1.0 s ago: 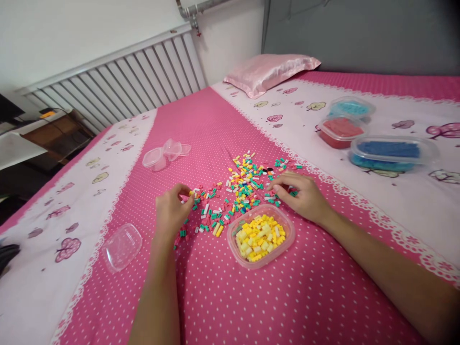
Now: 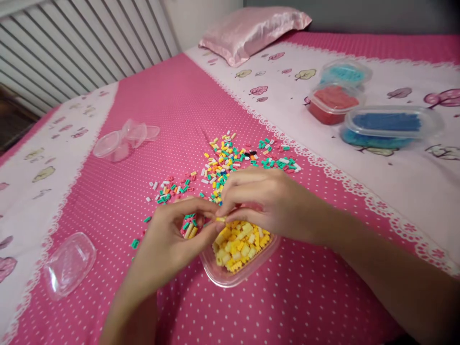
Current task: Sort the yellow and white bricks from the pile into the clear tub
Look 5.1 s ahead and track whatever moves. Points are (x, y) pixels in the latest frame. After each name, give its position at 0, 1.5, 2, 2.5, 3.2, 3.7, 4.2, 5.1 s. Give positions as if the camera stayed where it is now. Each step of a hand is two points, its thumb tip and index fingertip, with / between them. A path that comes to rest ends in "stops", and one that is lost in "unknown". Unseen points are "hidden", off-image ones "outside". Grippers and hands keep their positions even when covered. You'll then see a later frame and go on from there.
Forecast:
left hand: (223, 222)/(227, 217) (222, 216)/(227, 216) (222, 217)/(227, 215) (230, 222)/(229, 223) (225, 220)/(228, 221) (218, 209)/(221, 211) (185, 194)/(187, 195) (155, 196)/(164, 192)
right hand: (222, 214)/(223, 220) (246, 227)/(253, 238) (249, 226)/(254, 238) (238, 217)/(241, 229) (241, 217)/(249, 231) unknown

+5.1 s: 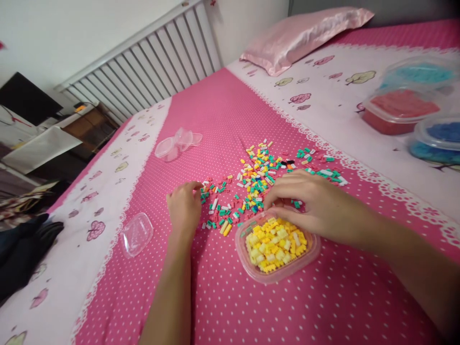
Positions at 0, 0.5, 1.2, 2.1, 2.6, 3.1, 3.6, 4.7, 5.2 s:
left hand: (199, 190)/(204, 187) (204, 190)/(207, 191) (265, 235)/(266, 230) (249, 211)/(248, 214) (239, 197)/(241, 198) (251, 201)/(256, 196) (242, 199)/(244, 198) (265, 235)/(268, 234) (269, 230)/(267, 237)
right hand: (267, 208)/(270, 215) (270, 194)/(273, 200) (272, 191)/(273, 194) (278, 175)/(273, 174) (257, 167)/(253, 171) (251, 177)/(248, 182) (248, 193)/(243, 198) (260, 208)/(255, 213) (257, 214)/(259, 215)

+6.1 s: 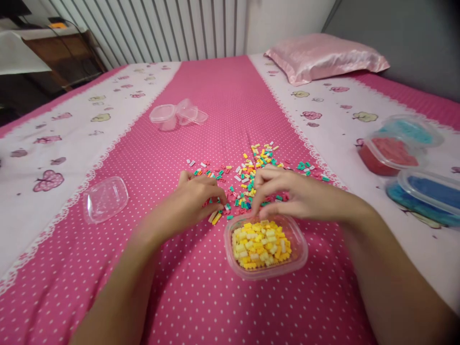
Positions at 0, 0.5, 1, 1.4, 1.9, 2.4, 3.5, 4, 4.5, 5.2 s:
long pale yellow brick: (213, 216) (226, 205) (239, 195) (253, 236) hidden hidden hidden hidden hidden hidden
left hand: (225, 207)/(226, 210) (238, 204)/(237, 201) (239, 196)/(237, 196) (255, 244)/(254, 237) (237, 192)/(233, 195) (244, 200)/(243, 199) (243, 192)/(245, 193) (245, 195)/(242, 196) (249, 219)/(254, 220) (245, 214)/(245, 218)
right hand: (254, 214)/(252, 216) (250, 190)/(247, 189) (245, 195)/(244, 192) (245, 197)/(243, 194) (247, 192)/(249, 192) (262, 236)/(262, 234) (251, 190)/(246, 191) (252, 193)/(250, 194) (258, 196)/(258, 197) (266, 226)/(265, 228)

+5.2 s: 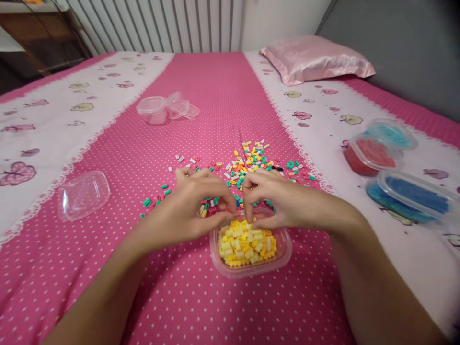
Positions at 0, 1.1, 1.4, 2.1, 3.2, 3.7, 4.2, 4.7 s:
left hand: (231, 212)/(232, 216) (217, 190)/(213, 196) (217, 191)/(214, 196) (218, 191)/(215, 197) (217, 190)/(215, 196) stops
right hand: (252, 225)/(252, 226) (242, 189)/(240, 187) (240, 189)/(239, 188) (240, 187)/(238, 185) (251, 261)/(247, 258) (252, 256)/(255, 264) (245, 249)/(254, 267) (280, 170)/(280, 172)

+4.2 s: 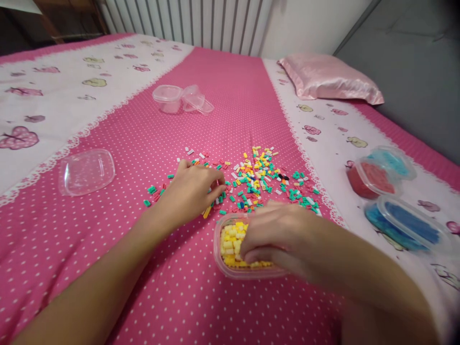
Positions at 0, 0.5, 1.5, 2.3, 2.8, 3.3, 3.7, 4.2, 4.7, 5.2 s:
long yellow brick: (207, 212) (207, 212) (206, 210) (225, 209) (234, 195) (242, 196) (244, 194) (245, 194) (228, 187) (228, 188)
left hand: (226, 187)/(221, 191) (227, 187)/(223, 190) (204, 219)/(195, 217) (226, 207)/(227, 212) (233, 196)/(239, 197) (242, 198)/(244, 198) (241, 198)/(245, 197) (242, 195)/(244, 196) (229, 188)/(230, 188) (231, 190)/(231, 191)
right hand: (250, 248)/(258, 267) (288, 177)/(286, 179) (279, 210)/(277, 210) (263, 191)/(258, 195) (255, 198)/(248, 197) (247, 195)/(250, 194) (245, 196)/(253, 195) (243, 195)/(251, 194) (250, 205)/(240, 208) (246, 205)/(241, 206)

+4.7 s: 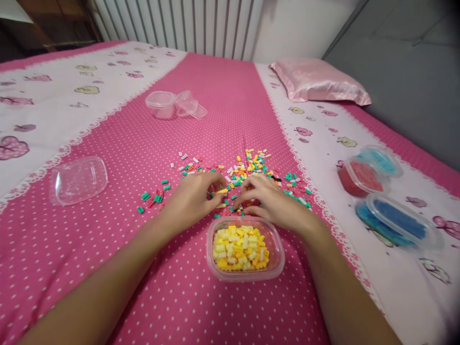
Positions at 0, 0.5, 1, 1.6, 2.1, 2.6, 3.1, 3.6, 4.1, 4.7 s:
long yellow brick: (222, 192) (223, 192) (223, 193) (223, 193) (223, 193) (233, 200) (233, 199) (232, 196) (233, 196) (238, 193)
small yellow brick: hidden hidden hidden hidden (242, 208) (242, 200) (241, 197) (239, 195) stops
left hand: (223, 193)/(224, 192) (225, 194)/(225, 196) (226, 194)/(225, 196) (224, 195)/(225, 196) (226, 194)/(226, 197) (233, 202)/(235, 202) (233, 200)/(238, 200) (231, 197)/(235, 197) stops
right hand: (244, 209)/(235, 212) (241, 209)/(235, 210) (241, 210)/(239, 212) (242, 210)/(238, 209) (243, 206)/(242, 209) (243, 198)/(243, 200) (240, 196)/(241, 197) (240, 195)/(240, 196) (240, 196)/(240, 198) (242, 190)/(243, 195)

